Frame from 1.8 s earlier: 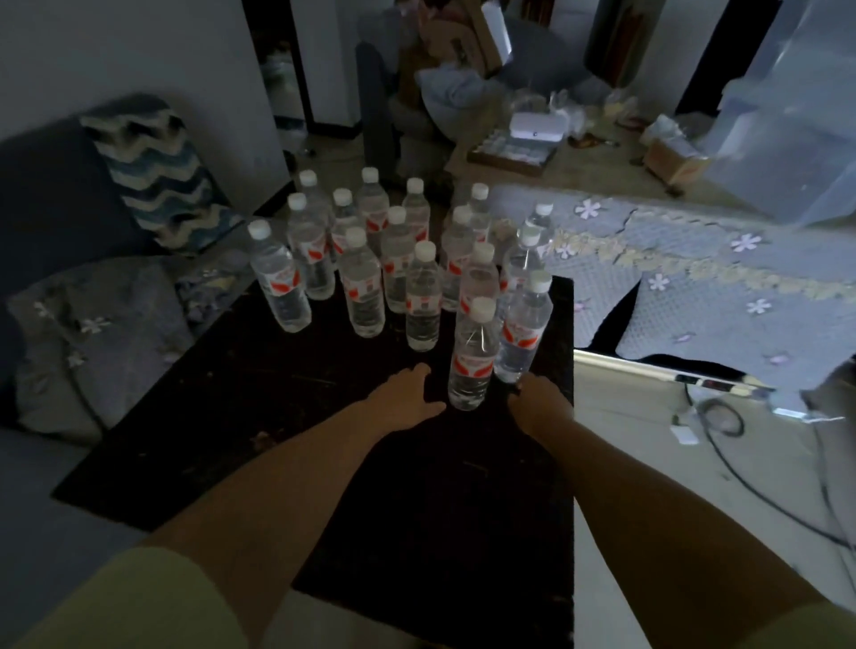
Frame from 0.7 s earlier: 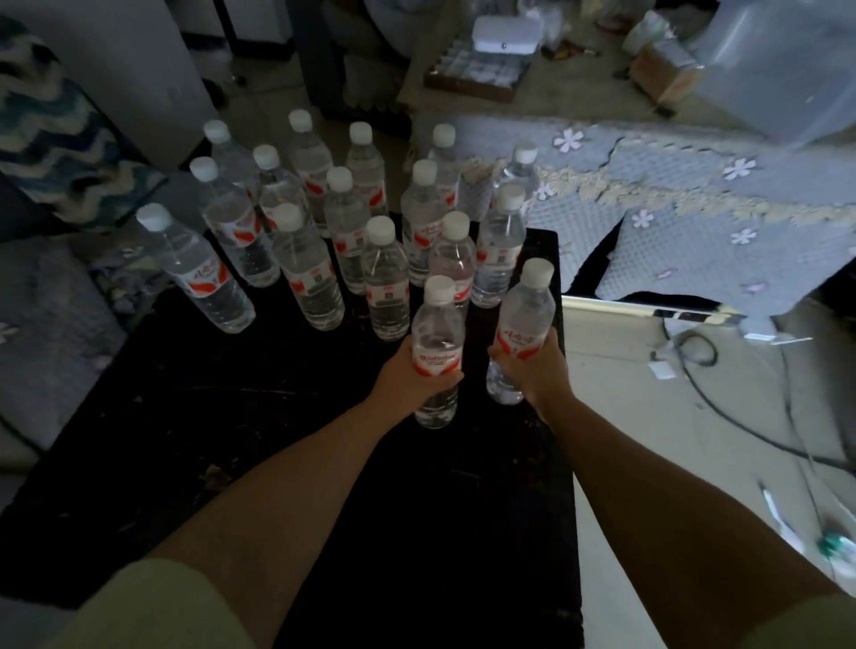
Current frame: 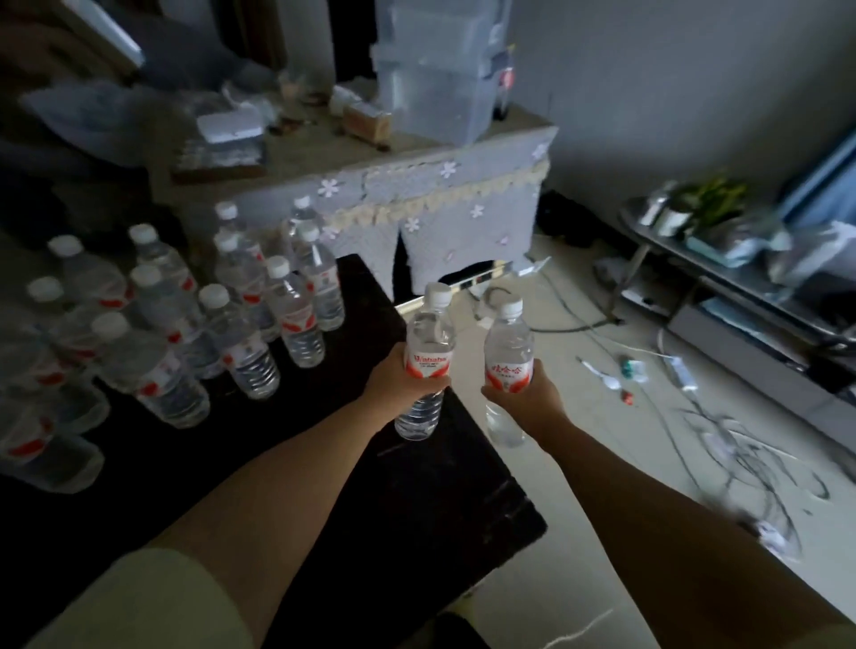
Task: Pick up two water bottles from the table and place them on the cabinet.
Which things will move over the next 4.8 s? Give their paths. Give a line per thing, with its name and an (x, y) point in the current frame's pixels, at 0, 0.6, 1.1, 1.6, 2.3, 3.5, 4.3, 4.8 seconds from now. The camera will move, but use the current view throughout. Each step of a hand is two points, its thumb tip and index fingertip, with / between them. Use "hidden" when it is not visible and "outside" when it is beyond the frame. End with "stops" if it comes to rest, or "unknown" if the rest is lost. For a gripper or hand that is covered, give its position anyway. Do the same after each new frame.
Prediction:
clear water bottle with red label: (427, 363) (721, 429) outside outside outside outside outside outside
clear water bottle with red label: (508, 372) outside outside outside outside outside outside outside
left hand: (451, 384)/(427, 356) (753, 470)/(725, 420) outside outside outside outside outside outside
right hand: (478, 390)/(509, 367) (781, 504)/(839, 501) outside outside outside outside outside outside

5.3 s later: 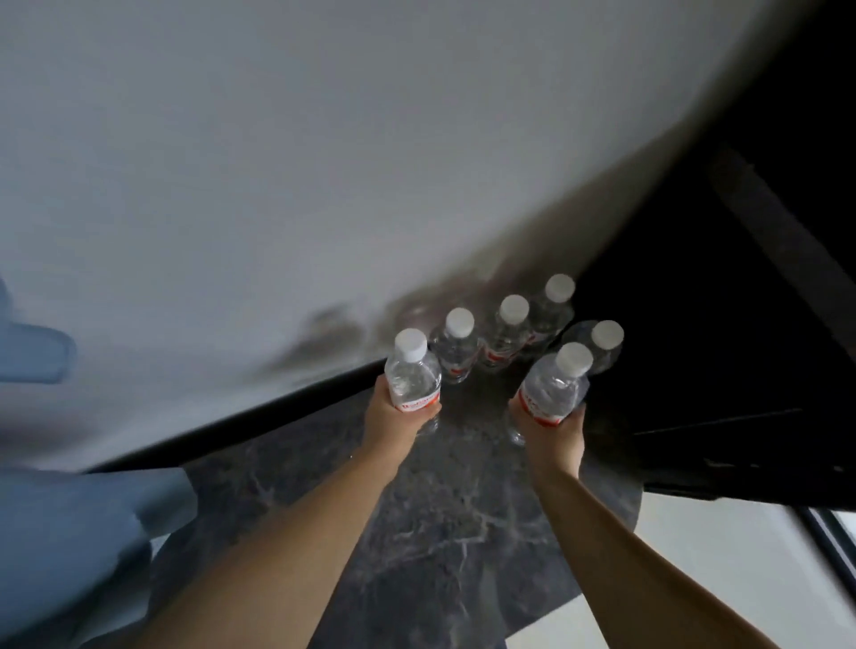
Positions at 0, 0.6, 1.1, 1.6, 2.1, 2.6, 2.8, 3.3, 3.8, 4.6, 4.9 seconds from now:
clear water bottle with red label: (413, 383) (414, 373) (416, 371) (417, 356) (417, 356) (417, 356) (417, 356) hidden hidden hidden hidden
clear water bottle with red label: (548, 393) (536, 366) (554, 387) (554, 387) (554, 387) (554, 387) (554, 387) hidden hidden hidden hidden
left hand: (440, 407)/(413, 376) (441, 391)/(407, 357) (441, 389)/(379, 355) (487, 405)/(455, 338) (403, 434)/(331, 378) outside outside unknown
right hand: (511, 399)/(552, 392) (509, 385)/(543, 387) (535, 413)/(582, 397) (538, 406)/(551, 363) (494, 429)/(484, 355) outside/(345, 608) outside unknown

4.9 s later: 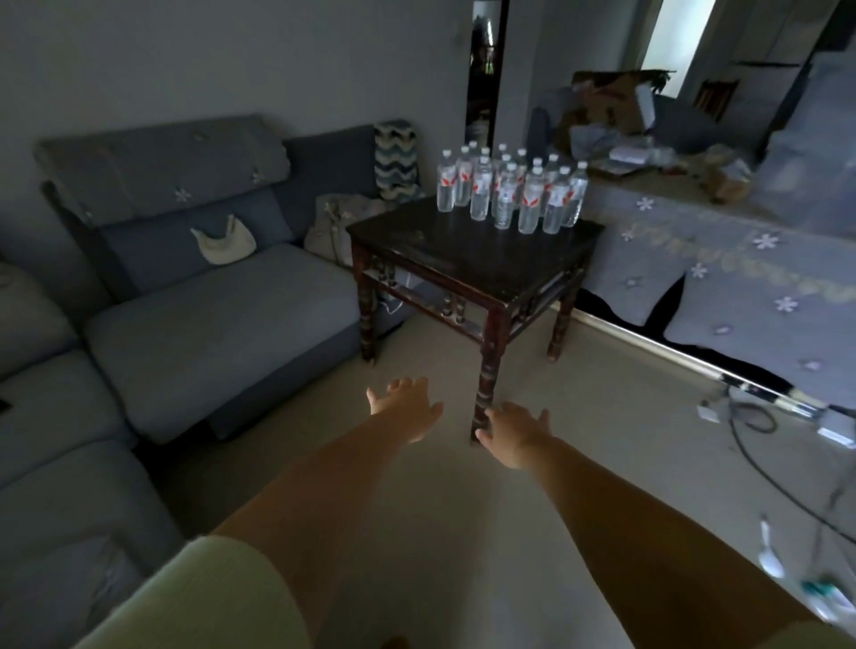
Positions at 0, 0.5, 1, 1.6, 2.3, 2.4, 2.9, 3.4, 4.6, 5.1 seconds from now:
clear water bottle with red label: (504, 197) (504, 197) (504, 197) (504, 197) (504, 197) (508, 196) (512, 209) (505, 212) (590, 219) (676, 294)
clear water bottle with red label: (531, 201) (531, 201) (531, 201) (531, 201) (531, 201) (533, 202) (534, 211) (533, 225) (619, 258) (701, 371)
left hand: (441, 401)/(424, 383) (434, 290)/(427, 280) (465, 228)/(454, 222) (482, 203)/(477, 197) (503, 202)/(498, 198) (507, 203)/(503, 195) (517, 211)/(509, 201) (507, 213)/(504, 209) (576, 226)/(589, 221) (652, 309)/(682, 303)
right hand: (478, 426)/(488, 415) (457, 308)/(469, 308) (492, 246)/(502, 248) (501, 217)/(512, 219) (516, 201)/(522, 200) (518, 204)/(526, 196) (518, 207)/(535, 203) (518, 218)/(534, 217) (587, 245)/(617, 253) (660, 344)/(702, 373)

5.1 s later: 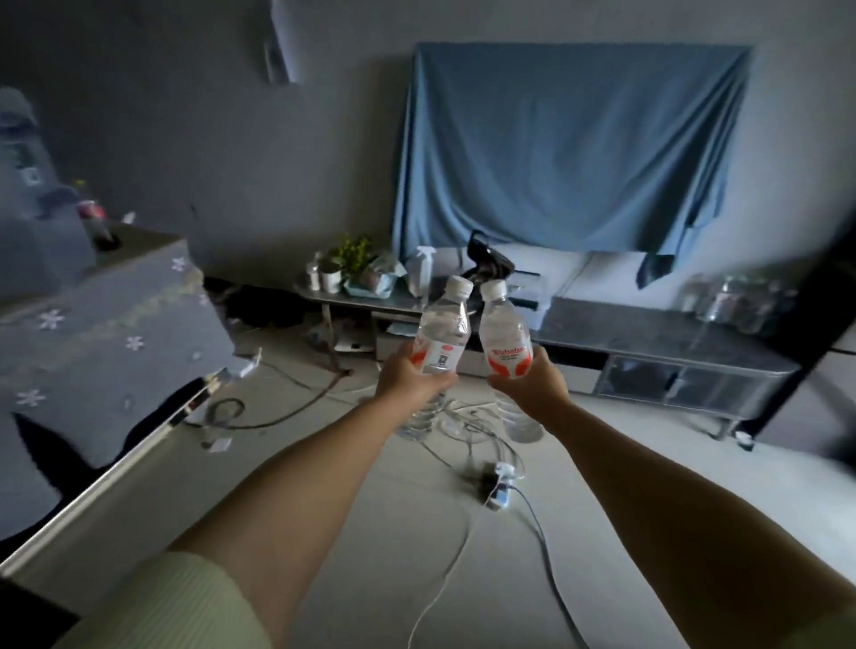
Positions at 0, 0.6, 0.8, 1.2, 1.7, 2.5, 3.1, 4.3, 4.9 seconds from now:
clear water bottle with red label: (437, 353) (631, 355) (673, 362) (730, 394) (774, 390) (764, 313) (764, 292) (736, 309) (738, 311)
clear water bottle with red label: (508, 359) (725, 387) (778, 405) (837, 449) outside (833, 338) (829, 305) (776, 325) (774, 319)
left hand: (458, 375)/(432, 355) (652, 374)/(626, 354) (693, 383)/(677, 368) (748, 413)/(723, 397) (790, 404)/(760, 390) (771, 326)/(763, 316) (778, 298)/(758, 298) (746, 313)/(731, 310) (749, 318)/(728, 312)
right hand: (485, 380)/(515, 357) (689, 389)/(717, 389) (741, 402)/(775, 412) (803, 443)/(844, 460) (839, 429)/outside (811, 338)/(834, 347) (811, 306)/(830, 312) (761, 323)/(778, 331) (764, 321)/(782, 325)

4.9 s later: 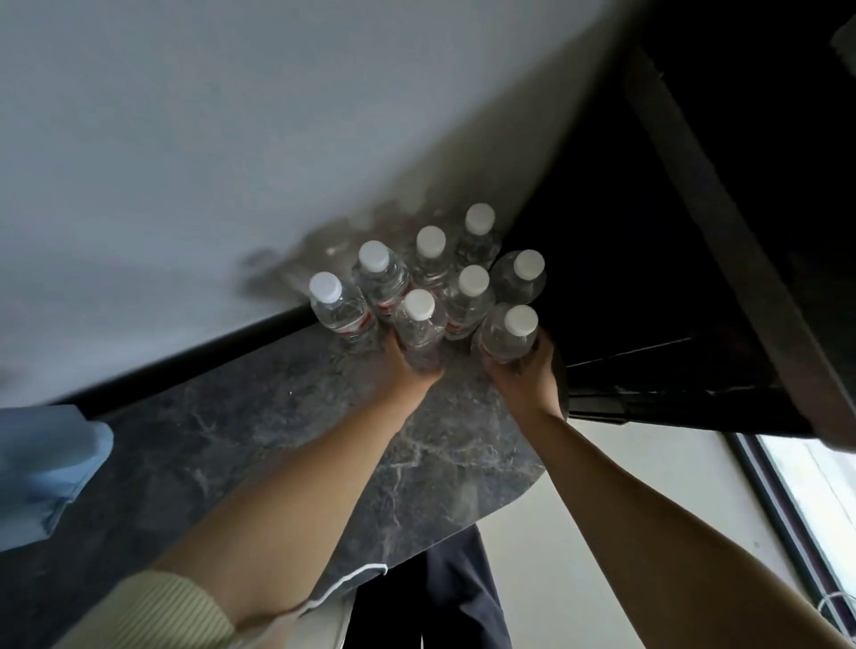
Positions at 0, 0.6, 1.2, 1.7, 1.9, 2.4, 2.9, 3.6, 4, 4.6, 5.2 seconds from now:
clear water bottle with red label: (420, 328) (429, 351) (429, 351) (429, 351) (429, 351) (429, 351) hidden hidden hidden hidden hidden
clear water bottle with red label: (506, 337) (516, 352) (516, 352) (516, 352) (516, 352) (516, 352) hidden hidden hidden hidden hidden
left hand: (446, 366)/(401, 324) (479, 320)/(446, 265) (511, 259)/(451, 160) (655, 460)/(547, 392) (495, 648)/(363, 545) unknown
right hand: (482, 357)/(527, 329) (570, 317)/(600, 289) (618, 304)/(630, 265) (713, 387)/(690, 316) (606, 480)/(580, 399) outside unknown

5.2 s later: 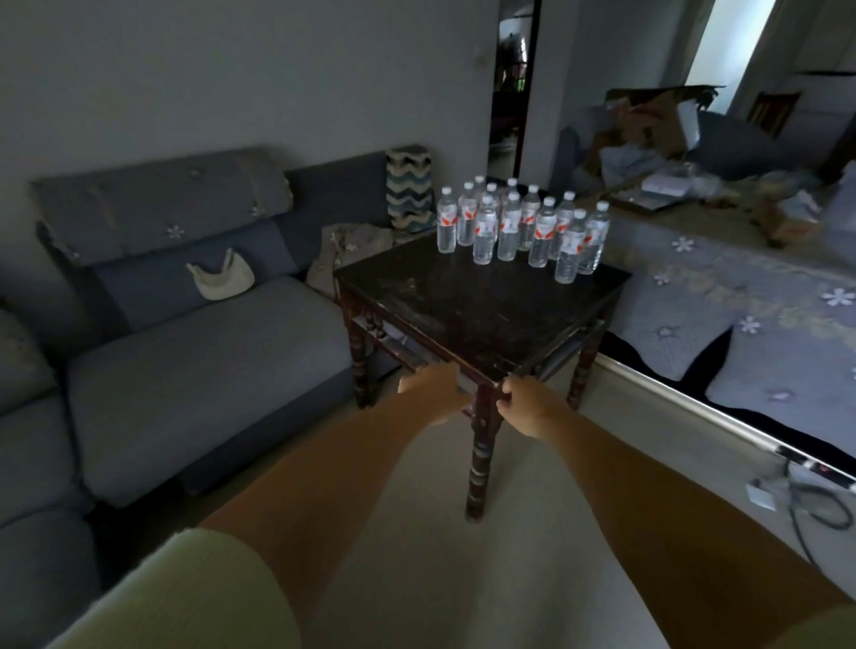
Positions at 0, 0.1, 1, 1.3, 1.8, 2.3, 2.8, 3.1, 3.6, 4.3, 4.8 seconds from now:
clear water bottle with red label: (447, 221) (447, 221) (447, 221) (447, 221) (447, 221) (448, 222) (453, 231) (472, 239) (521, 245) (549, 314) (491, 374)
clear water bottle with red label: (484, 231) (484, 231) (484, 231) (484, 231) (484, 231) (487, 232) (481, 237) (496, 241) (547, 258) (555, 346) (427, 409)
left hand: (468, 392)/(456, 372) (473, 381)/(461, 367) (458, 284)/(452, 276) (455, 257)/(448, 253) (448, 241)/(432, 233) (456, 233)/(445, 226) (457, 239)/(451, 234) (474, 246)/(472, 242) (517, 256)/(525, 248) (533, 326)/(559, 319) (462, 379)/(510, 391)
right hand: (498, 397)/(506, 386) (509, 390)/(519, 384) (494, 291)/(506, 292) (488, 262)/(497, 263) (475, 250)/(489, 252) (471, 242)/(493, 239) (469, 246)/(489, 245) (483, 252)/(500, 252) (530, 264)/(555, 271) (536, 347)/(567, 367) (440, 404)/(438, 448)

